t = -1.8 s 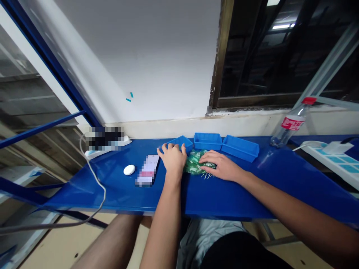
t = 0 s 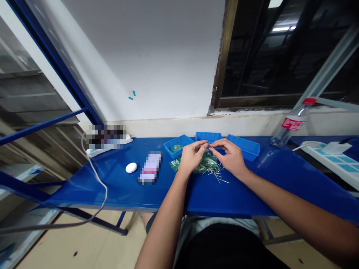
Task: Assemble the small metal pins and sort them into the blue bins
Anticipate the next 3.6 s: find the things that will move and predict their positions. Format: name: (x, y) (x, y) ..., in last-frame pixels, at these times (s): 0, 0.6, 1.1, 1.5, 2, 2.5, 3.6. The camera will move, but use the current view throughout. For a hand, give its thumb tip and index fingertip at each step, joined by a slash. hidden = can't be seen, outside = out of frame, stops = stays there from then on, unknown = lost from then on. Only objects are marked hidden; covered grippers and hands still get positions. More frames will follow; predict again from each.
small metal pin: (209, 146) (206, 146) (201, 146) (205, 143) (206, 145) stops
left hand: (208, 146)/(209, 143) (205, 147)/(205, 146) (199, 148)/(201, 143) (204, 144)/(201, 137) (208, 147)/(205, 136) (202, 150)/(200, 134) (202, 146)/(197, 133)
right hand: (212, 150)/(213, 148) (209, 149)/(211, 146) (204, 150)/(206, 150) (207, 148)/(205, 140) (209, 148)/(208, 147) (205, 150)/(204, 147) (207, 150)/(207, 150)

